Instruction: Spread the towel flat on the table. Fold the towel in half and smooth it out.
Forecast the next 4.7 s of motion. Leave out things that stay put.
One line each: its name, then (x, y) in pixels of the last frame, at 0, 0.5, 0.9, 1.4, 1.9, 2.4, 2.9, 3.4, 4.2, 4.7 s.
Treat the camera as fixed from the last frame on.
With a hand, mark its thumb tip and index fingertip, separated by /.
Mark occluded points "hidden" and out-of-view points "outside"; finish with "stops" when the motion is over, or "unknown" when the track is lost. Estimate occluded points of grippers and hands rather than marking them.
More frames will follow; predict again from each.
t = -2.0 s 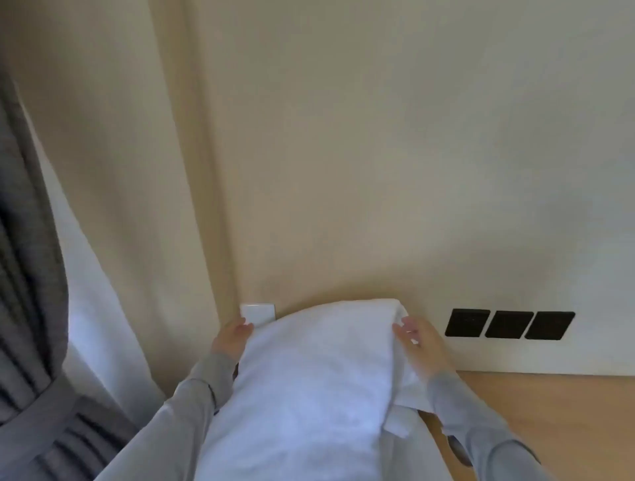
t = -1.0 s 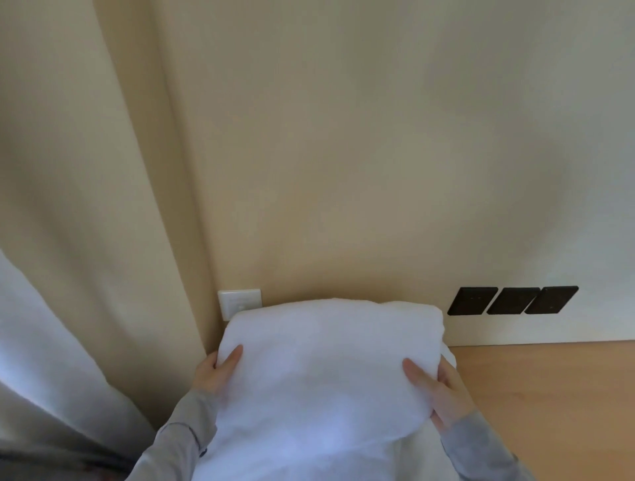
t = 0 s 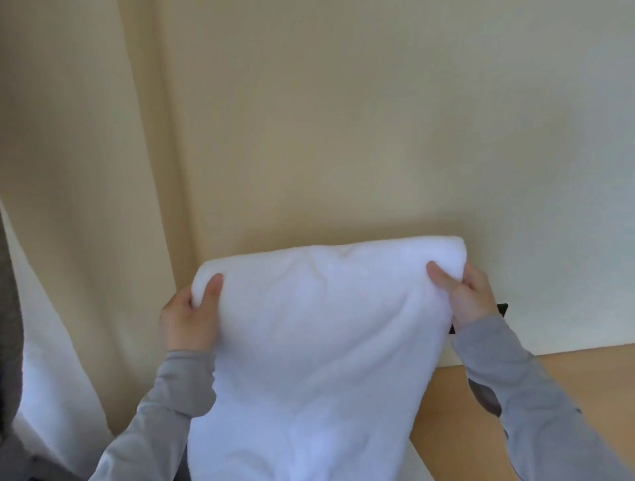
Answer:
white towel with embossed lettering: (317, 362) (479, 344) outside outside (629, 454) (619, 459) (625, 455) outside outside outside
left hand: (216, 277)/(204, 313) (363, 229)/(353, 264) (612, 251)/(596, 292) outside (592, 373)/(554, 359) (569, 461)/(536, 475) (563, 448)/(547, 468) (584, 418)/(552, 432) outside outside
right hand: (427, 264)/(423, 259) outside outside outside outside outside outside outside outside/(604, 460) (595, 462)/(571, 437)

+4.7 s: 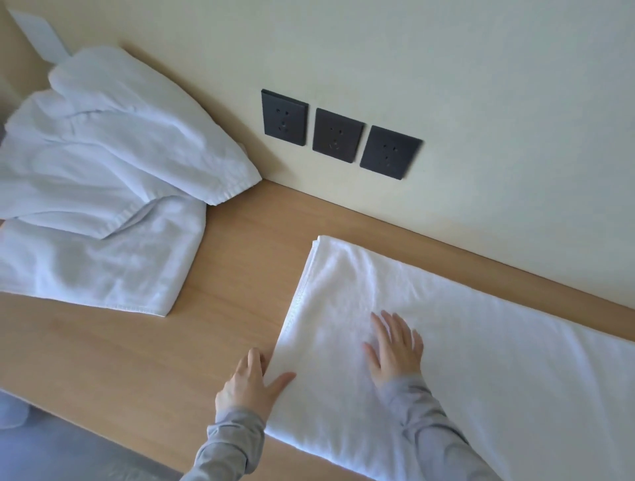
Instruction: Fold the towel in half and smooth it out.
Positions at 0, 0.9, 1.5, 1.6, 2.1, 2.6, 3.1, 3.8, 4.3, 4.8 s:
white towel with embossed lettering: (471, 392) (427, 336) (415, 334) (412, 334) (395, 342) (381, 345) (376, 352) (382, 346) (380, 347) (391, 356)
left hand: (293, 366)/(264, 366) (300, 334)/(285, 317) (296, 312)/(285, 312) (280, 304)/(270, 303) (251, 352)/(233, 359) (238, 366)/(218, 389) (221, 392)/(217, 380) (271, 357)/(246, 341) (272, 361)/(242, 339) (271, 360)/(241, 338)
right hand: (366, 341)/(373, 314) (321, 246)/(317, 240) (320, 229)/(322, 221) (309, 227)/(308, 221) (300, 241)/(305, 226) (299, 229)/(304, 229) (265, 264)/(256, 256) (265, 335)/(245, 318) (285, 249)/(281, 224) (321, 303)/(318, 277)

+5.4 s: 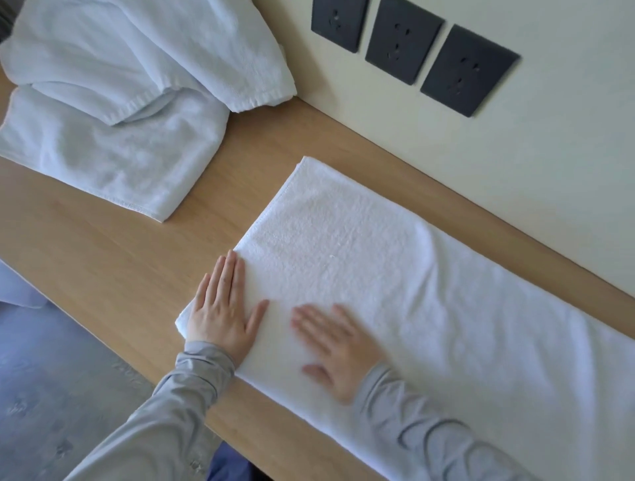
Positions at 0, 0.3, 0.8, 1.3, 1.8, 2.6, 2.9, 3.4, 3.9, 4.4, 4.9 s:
white towel with embossed lettering: (422, 347) (432, 341) (438, 348) (422, 339) (412, 340) (431, 354) (431, 357) (407, 336) (436, 352) (461, 365) (447, 365)
left hand: (263, 294)/(235, 261) (265, 297)/(236, 258) (254, 258)/(224, 270) (254, 253)/(229, 232) (374, 300)/(351, 265) (371, 302)/(351, 261) (402, 321)/(384, 283) (505, 409)/(490, 360) (546, 418)/(522, 367) (568, 415)/(545, 363) (559, 407)/(537, 363)
right hand: (302, 362)/(296, 317) (459, 266)/(473, 244) (429, 234)/(445, 229) (401, 232)/(414, 211) (495, 306)/(499, 280) (546, 438)/(559, 409) (560, 450)/(576, 426) outside outside/(627, 463) (541, 381)/(537, 343) outside

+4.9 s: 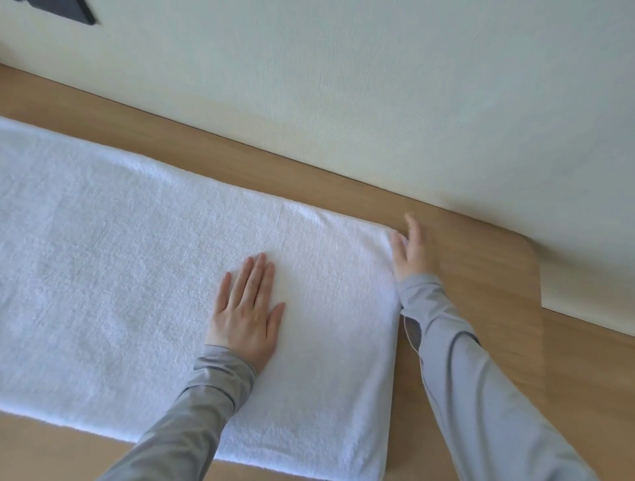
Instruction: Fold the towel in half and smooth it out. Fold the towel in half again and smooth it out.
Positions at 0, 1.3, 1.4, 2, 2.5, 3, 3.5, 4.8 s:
white towel with embossed lettering: (139, 293) (131, 283) (131, 284) (129, 284) (130, 285) (124, 283) (160, 295) (177, 336)
left hand: (278, 300)/(265, 266) (277, 300)/(267, 265) (277, 300)/(267, 265) (278, 300)/(267, 264) (276, 300)/(267, 266) (278, 301)/(268, 267) (236, 380)/(179, 366) outside/(288, 470)
right hand: (392, 233)/(406, 216) (310, 323)/(319, 292) (324, 344)/(338, 312) (364, 393)/(385, 367) (364, 247)/(376, 219) (390, 262)/(404, 233) (387, 241)/(390, 217) (364, 177)/(363, 172)

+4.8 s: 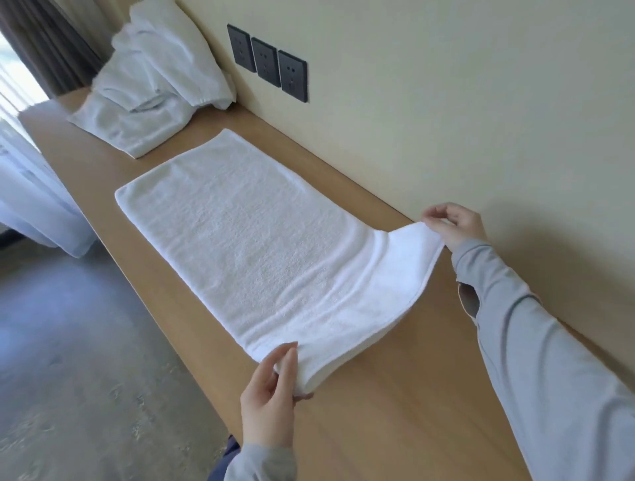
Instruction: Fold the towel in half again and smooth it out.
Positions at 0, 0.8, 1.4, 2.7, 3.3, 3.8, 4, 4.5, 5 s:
white towel with embossed lettering: (278, 253) (204, 211) (160, 184) (191, 178) (196, 172) (192, 167) (192, 167) (191, 173) (191, 167)
left hand: (297, 352)/(300, 347) (150, 252)/(148, 277) (76, 172)/(74, 205) (126, 187)/(99, 185) (145, 178)/(138, 169) (136, 168)/(127, 168) (136, 166)/(124, 163) (139, 166)/(120, 165) (157, 167)/(166, 166)
right hand: (425, 219)/(425, 215) (314, 135)/(318, 133) (235, 81)/(242, 78) (234, 129)/(240, 128) (217, 135)/(212, 136) (212, 130)/(209, 129) (212, 131)/(212, 130) (210, 133)/(226, 134) (161, 160)/(165, 150)

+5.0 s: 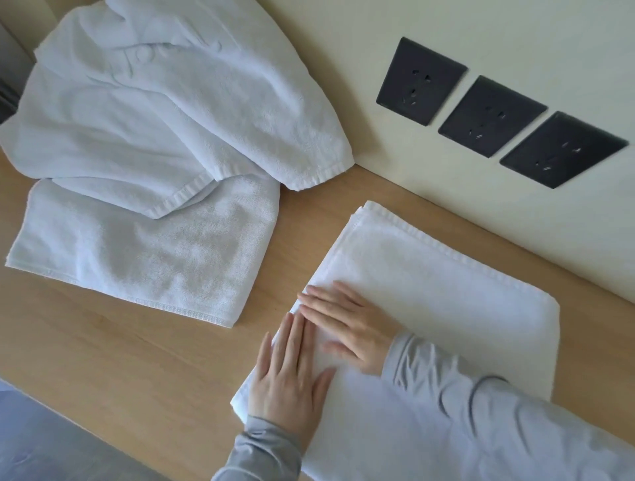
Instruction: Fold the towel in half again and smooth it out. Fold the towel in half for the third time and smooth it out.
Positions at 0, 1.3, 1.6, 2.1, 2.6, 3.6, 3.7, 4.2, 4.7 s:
white towel with embossed lettering: (407, 352) (410, 370) (404, 363) (400, 372) (396, 374) (485, 409) (498, 413) (503, 420) (497, 421)
left hand: (328, 361)/(306, 329) (352, 375)/(326, 328) (439, 462)/(389, 394) (437, 452)/(396, 386) (329, 438)/(335, 462) (409, 302)/(387, 284) (423, 315)/(394, 276) (471, 434)/(463, 361) outside/(406, 442)
right hand: (319, 338)/(302, 305) (441, 329)/(446, 288) (445, 452)/(435, 398) (522, 304)/(524, 279) (452, 264)/(457, 256) (594, 464)/(594, 480) (608, 464)/(630, 466) outside/(542, 427) outside

